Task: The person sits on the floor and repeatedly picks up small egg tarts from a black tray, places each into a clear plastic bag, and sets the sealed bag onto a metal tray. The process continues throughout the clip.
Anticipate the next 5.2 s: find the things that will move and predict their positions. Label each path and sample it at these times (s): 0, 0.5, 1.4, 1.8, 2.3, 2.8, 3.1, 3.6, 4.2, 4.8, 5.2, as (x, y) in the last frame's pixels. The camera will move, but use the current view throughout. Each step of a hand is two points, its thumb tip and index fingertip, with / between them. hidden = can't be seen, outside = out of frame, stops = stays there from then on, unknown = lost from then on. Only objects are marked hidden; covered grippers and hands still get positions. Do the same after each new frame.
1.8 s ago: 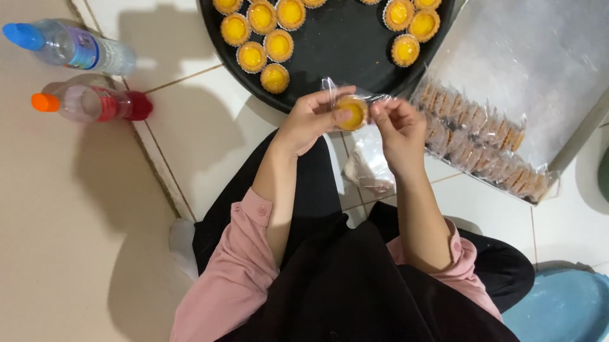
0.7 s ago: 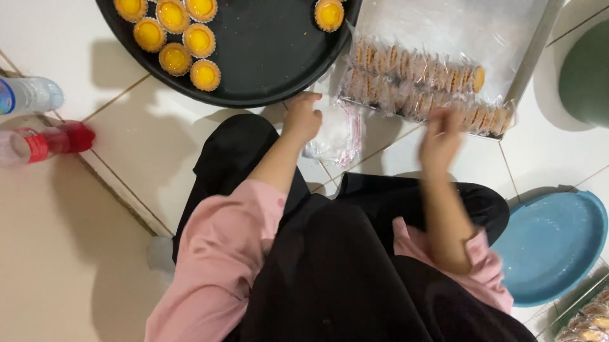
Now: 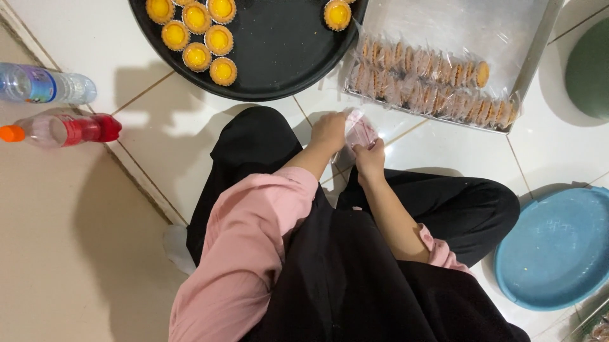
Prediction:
stack of clear plastic bags: (358, 131) (374, 153) outside outside (365, 237) (381, 174) (362, 206) outside (254, 60) (280, 44) (286, 49)
left hand: (339, 131)/(341, 122) (343, 130)/(315, 107) outside outside (356, 250)/(353, 255) (380, 176)/(364, 181) (347, 212)/(344, 213) (45, 331)/outside (251, 63)/(242, 67) (283, 54)/(226, 29) (251, 25)/(240, 17)
right hand: (356, 147)/(371, 142) (397, 164)/(401, 158) outside outside (407, 268)/(419, 275) (460, 161)/(489, 149) (494, 240)/(499, 237) (605, 249)/(594, 245) (291, 91)/(292, 84) (306, 60)/(305, 48) (302, 63)/(305, 57)

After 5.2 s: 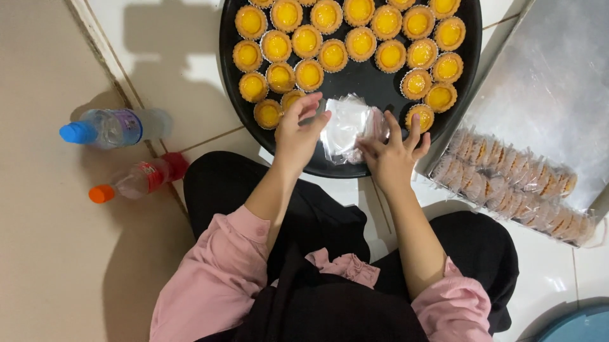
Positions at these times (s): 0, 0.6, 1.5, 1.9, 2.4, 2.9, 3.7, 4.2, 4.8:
small egg tart: (420, 118) (420, 118) (420, 118) (420, 118) (417, 118) (416, 121) (379, 152) (405, 175) (577, 198)
clear plastic bag: hidden (359, 131) (279, 78) (315, 90) (359, 119) (368, 120) (386, 151) (418, 185) (579, 196)
left hand: (332, 115)/(321, 97) (364, 145)/(356, 129) (283, 88)/(281, 77) (300, 91)/(300, 79) (353, 117)/(357, 109) (354, 121)/(362, 110) (378, 154)/(383, 126) (394, 189)/(385, 136) (321, 99)/(325, 94)
right hand: (362, 144)/(367, 141) (378, 143)/(385, 135) (326, 126)/(329, 101) (361, 111)/(359, 102) (402, 130)/(461, 98) (407, 134)/(454, 100) (392, 168)/(404, 151) (428, 193)/(419, 190) (579, 189)/(579, 194)

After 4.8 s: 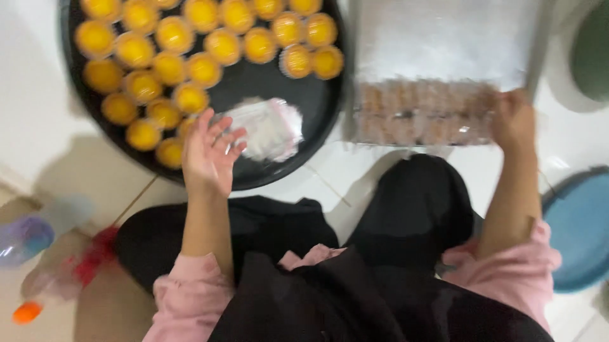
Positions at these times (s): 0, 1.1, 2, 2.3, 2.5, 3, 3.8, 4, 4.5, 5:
small egg tart: (499, 103) (496, 91) stops
small egg tart: (296, 62) (296, 62) (296, 62) (296, 62) (296, 62) (299, 59) (267, 138) (259, 150) (250, 158) (323, 140)
clear plastic bag: (499, 101) (496, 89) stops
clear plastic bag: hidden (203, 129) (242, 140) (224, 135) (223, 138) (219, 118) (245, 133) (247, 147) (255, 152) (331, 147)
left hand: (201, 123)/(211, 112) (216, 125)/(214, 114) (248, 141)/(246, 128) (239, 141)/(225, 111) (164, 126)/(207, 110) (227, 125)/(212, 99) (241, 130)/(238, 118) (252, 143)/(250, 128) (258, 146)/(258, 120) (292, 154)/(287, 121)
right hand: (500, 91)/(504, 95) (231, 133)/(225, 88) (257, 133)/(265, 105) (256, 138)/(266, 105) (267, 131)/(272, 117) (278, 73)/(326, 39) (277, 155)/(296, 73) (274, 168)/(286, 88) (286, 133)/(286, 128) (355, 153)/(353, 148)

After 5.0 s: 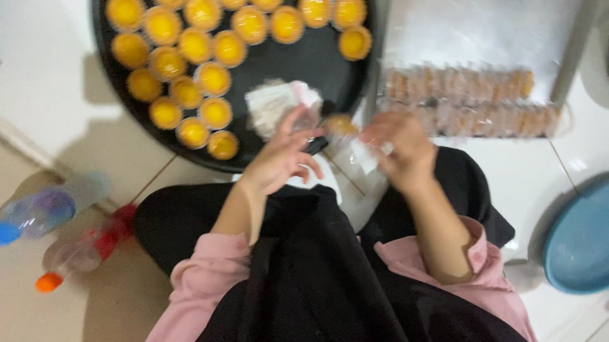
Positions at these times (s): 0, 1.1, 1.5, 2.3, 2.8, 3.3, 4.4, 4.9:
small egg tart: (341, 126) (509, 90) hidden hidden hidden hidden hidden hidden
small egg tart: (286, 25) (286, 25) (286, 25) (308, 113) (303, 127) (297, 143) (295, 150) (574, 80)
clear plastic bag: (348, 133) (508, 89) hidden hidden hidden hidden hidden hidden
clear plastic bag: hidden hidden (263, 109) (264, 110) (274, 120) (283, 136) (299, 150) (580, 70)
left hand: (307, 140)/(302, 108) (225, 105)/(224, 94) (268, 108)/(267, 103) (265, 112)/(266, 104) (274, 123)/(275, 107) (285, 136)/(285, 117) (315, 172)/(306, 108) (275, 113)/(284, 100)
right hand: (372, 141)/(370, 136) (299, 113)/(300, 108) (297, 78)/(293, 61) (316, 136)/(332, 41) (318, 145)/(328, 68) (310, 164)/(330, 76) (333, 161)/(317, 150) (574, 84)/(575, 92)

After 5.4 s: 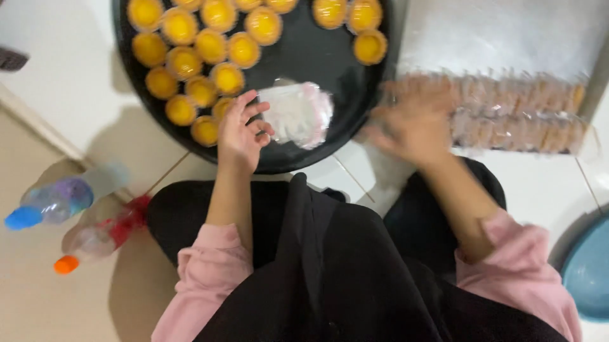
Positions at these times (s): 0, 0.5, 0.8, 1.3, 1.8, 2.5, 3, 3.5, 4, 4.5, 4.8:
small egg tart: (264, 26) (264, 26) (264, 26) (272, 21) (293, 121) (293, 117) (571, 112) (574, 115) hidden hidden hidden
clear plastic bag: hidden (293, 111) (299, 114) (256, 99) (274, 114) (298, 116) (574, 110) (576, 112) hidden hidden hidden
clear plastic bag: hidden hidden hidden hidden hidden hidden hidden hidden hidden (311, 108) (286, 103)
left hand: (243, 100)/(256, 96) (297, 121)/(280, 106) (288, 115)/(287, 105) (250, 98)/(245, 90) (263, 101)/(260, 92) (306, 138)/(295, 93) (323, 150)/(327, 119) (306, 128)/(309, 107) (226, 99)/(232, 91) (299, 113)/(294, 106) (262, 101)/(255, 106)
right hand: (379, 123)/(385, 111) (316, 122)/(318, 119) (310, 112)/(324, 79) (267, 38)/outside (296, 137)/(317, 54) (350, 112)/(354, 100) (558, 108)/(557, 106) (585, 111)/(582, 121) (306, 104)/(307, 93) (315, 109)/(334, 72) (308, 96)/(326, 66)

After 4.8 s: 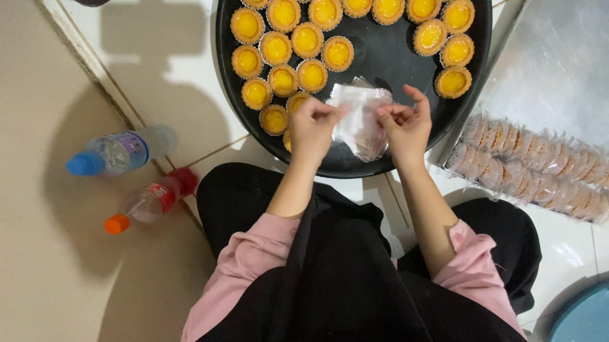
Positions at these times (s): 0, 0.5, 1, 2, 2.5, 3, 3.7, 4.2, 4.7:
small egg tart: (338, 53) (338, 53) (337, 54) (371, 136) (425, 169) outside outside outside hidden
clear plastic bag: (362, 114) (360, 116) (341, 105) (378, 136) (428, 175) outside outside outside hidden
left hand: (346, 107)/(335, 110) (347, 104)/(334, 101) (328, 103)/(326, 91) (374, 137)/(371, 101) (393, 188)/(400, 133) (384, 134)/(387, 108) (380, 133)/(381, 109) (361, 123)/(364, 99) (288, 95)/(286, 81)
right hand: (380, 112)/(407, 87) (373, 114)/(401, 87) (332, 75)/(353, 16) (405, 125)/(401, 122) (456, 189)/(449, 180) outside outside outside/(601, 151) (448, 136)/(462, 118)

